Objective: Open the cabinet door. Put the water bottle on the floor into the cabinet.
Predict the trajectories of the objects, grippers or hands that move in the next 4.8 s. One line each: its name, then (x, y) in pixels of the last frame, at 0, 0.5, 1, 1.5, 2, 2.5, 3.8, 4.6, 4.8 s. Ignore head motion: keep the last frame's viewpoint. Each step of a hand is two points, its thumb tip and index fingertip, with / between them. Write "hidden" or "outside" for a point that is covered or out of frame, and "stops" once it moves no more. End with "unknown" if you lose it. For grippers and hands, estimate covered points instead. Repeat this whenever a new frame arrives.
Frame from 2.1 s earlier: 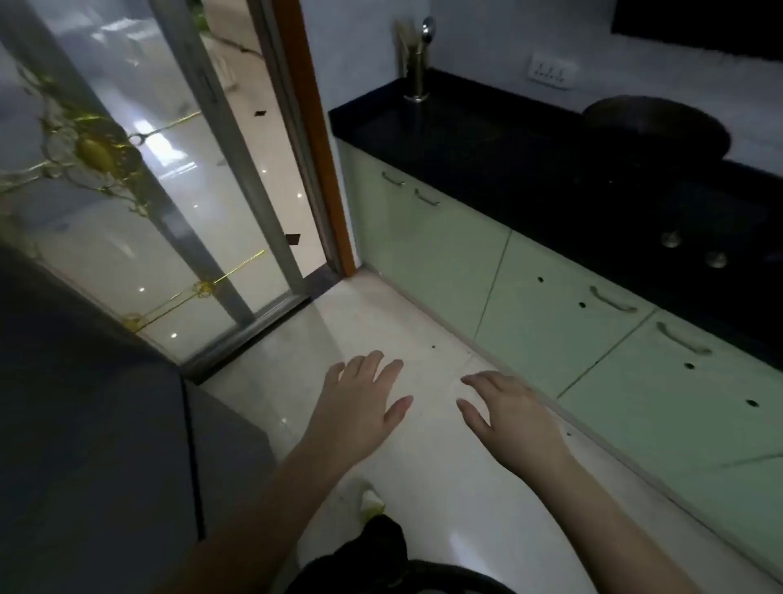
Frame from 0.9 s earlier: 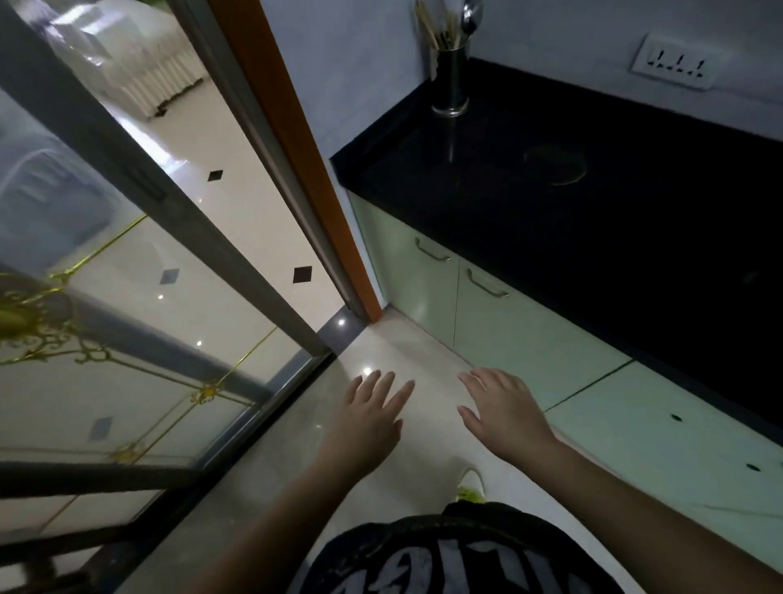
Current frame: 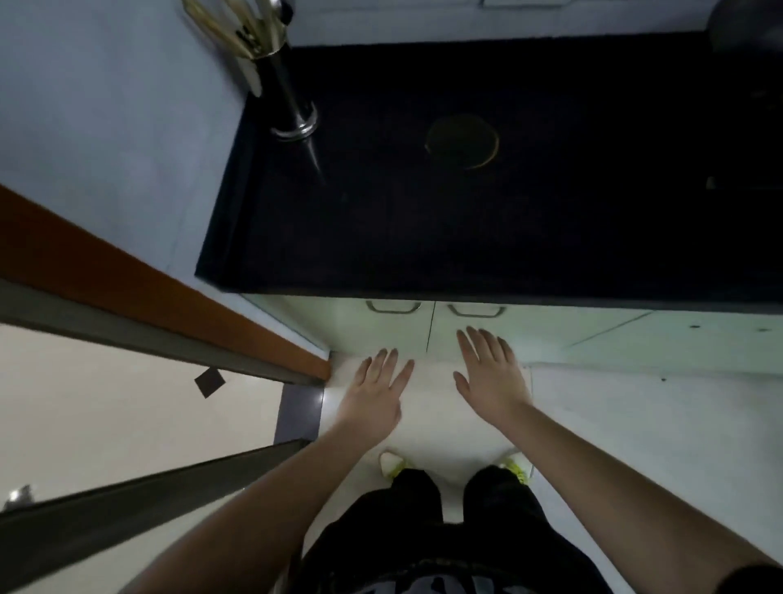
light green cabinet door: (361, 325) (361, 325) (347, 336) (318, 374) (316, 367) (309, 365) (289, 335) (289, 335) hidden
light green cabinet door: (520, 333) (520, 333) (530, 346) (571, 399) (606, 410) (613, 417) (640, 409) stops
left hand: (399, 395)/(408, 352) (398, 353)/(402, 313) (397, 386)/(394, 354) (369, 463)/(337, 430) (359, 447)/(326, 442) (350, 467)/(366, 443) (407, 482)/(412, 449) outside outside
right hand: (457, 374)/(465, 334) (453, 340)/(471, 305) (463, 384)/(480, 367) (556, 499)/(574, 487) (686, 557)/(667, 496) (664, 544)/(672, 493) (555, 580)/(567, 548) outside outside

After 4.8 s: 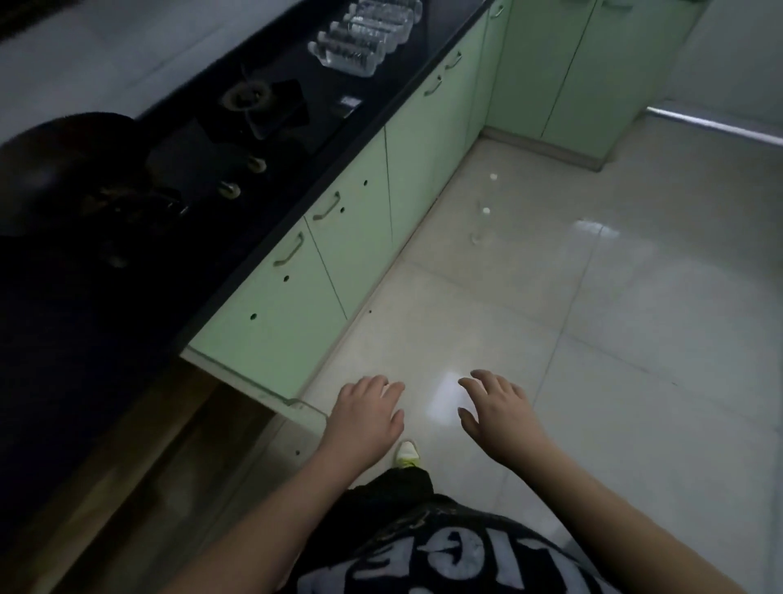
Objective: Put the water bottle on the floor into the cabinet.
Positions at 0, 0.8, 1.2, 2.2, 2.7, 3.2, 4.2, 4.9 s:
clear water bottle with white cap: (480, 228) (480, 228) (480, 228) (480, 228) (480, 228) (480, 228) (477, 232) (519, 202)
clear water bottle with white cap: (488, 191) (488, 191) (488, 191) (488, 191) (488, 191) (488, 191) (486, 195) (525, 174)
left hand: (397, 420)/(392, 405) (564, 237)/(557, 226) (609, 186)/(603, 182) (555, 92)/(537, 107) (563, 79)/(548, 90) (538, 153)/(522, 161) (486, 226)/(472, 237) (530, 200)/(517, 212)
right hand: (465, 424)/(467, 396) (653, 248)/(663, 236) (703, 202)/(707, 194) (603, 77)/(597, 72) (587, 69)/(570, 71) (541, 134)/(526, 131) (488, 207)/(482, 195) (533, 182)/(527, 181)

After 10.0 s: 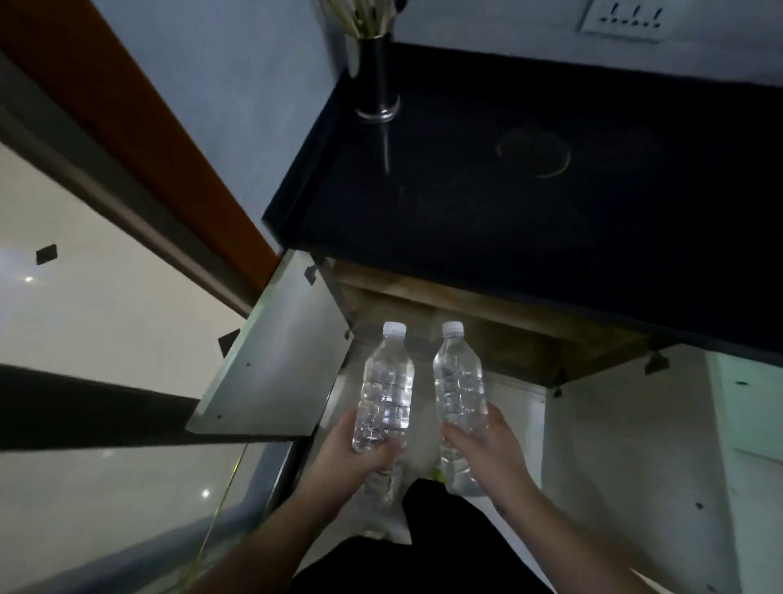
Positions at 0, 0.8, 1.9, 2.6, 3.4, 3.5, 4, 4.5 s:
clear water bottle with white cap: (384, 407) (386, 329) (404, 282) (409, 275) (413, 260) (413, 257) (415, 253) hidden
clear water bottle with white cap: (461, 404) (444, 341) (435, 292) (433, 279) (434, 265) (434, 262) (437, 257) hidden
left hand: (403, 445)/(389, 417) (396, 349)/(386, 334) (411, 302)/(392, 286) (416, 311)/(399, 276) (406, 286)/(404, 268) (405, 281)/(402, 265) (408, 267)/(406, 246) (392, 326)/(392, 298)
right hand: (441, 424)/(458, 404) (425, 350)/(449, 345) (422, 306)/(443, 300) (422, 291)/(440, 281) (432, 293)/(443, 276) (433, 287)/(445, 271) (438, 276)/(449, 262) (427, 329)/(436, 315)

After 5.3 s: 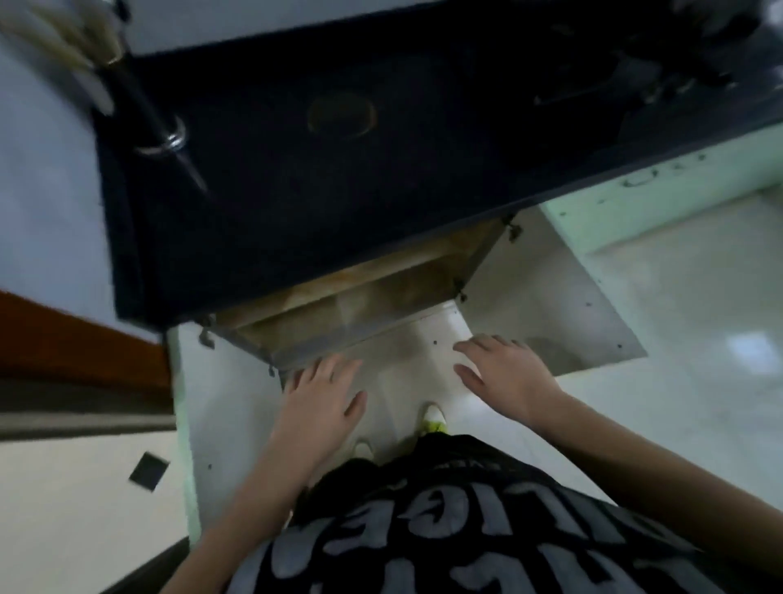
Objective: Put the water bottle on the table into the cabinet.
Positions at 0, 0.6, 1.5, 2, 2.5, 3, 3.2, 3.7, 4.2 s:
left hand: (365, 389)/(357, 366) (643, 339)/(644, 305) outside outside outside outside outside outside outside
right hand: (455, 364)/(451, 344) (708, 418)/(712, 402) outside outside outside outside outside outside outside

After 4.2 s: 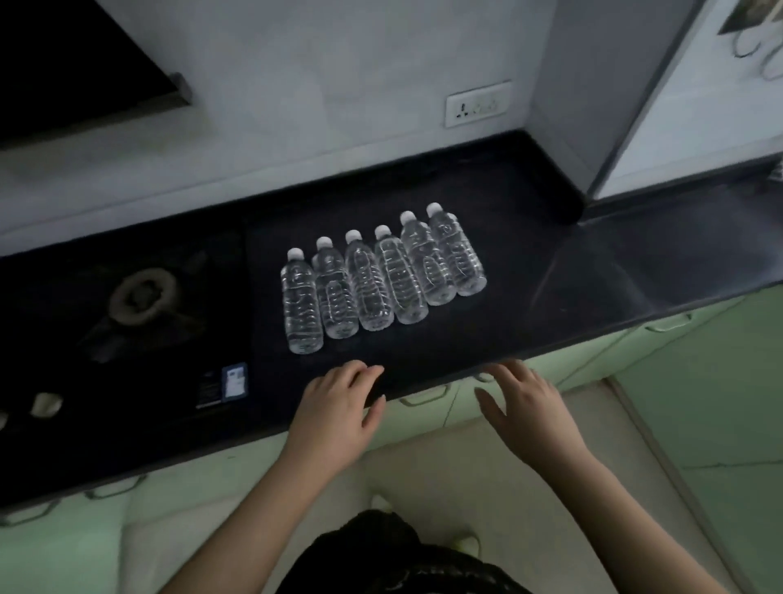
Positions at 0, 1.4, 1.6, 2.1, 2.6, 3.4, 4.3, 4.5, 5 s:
clear water bottle with white cap: (368, 282) (365, 269) (368, 277) (375, 308) (378, 339) (387, 374) (392, 567) outside outside
clear water bottle with white cap: (428, 260) (424, 249) (425, 253) (438, 284) (453, 316) (476, 351) (455, 485) outside outside
left hand: (382, 396)/(377, 372) (388, 283)/(369, 254) (391, 291)/(373, 263) (402, 330)/(385, 297) (401, 367)/(385, 326) (418, 388)/(378, 338) (438, 593)/(394, 561) outside outside
right hand: (477, 392)/(482, 367) (425, 275)/(428, 248) (427, 279)/(431, 254) (445, 320)/(448, 291) (454, 354)/(457, 315) (484, 386)/(485, 328) (481, 539)/(451, 465) outside/(376, 582) outside

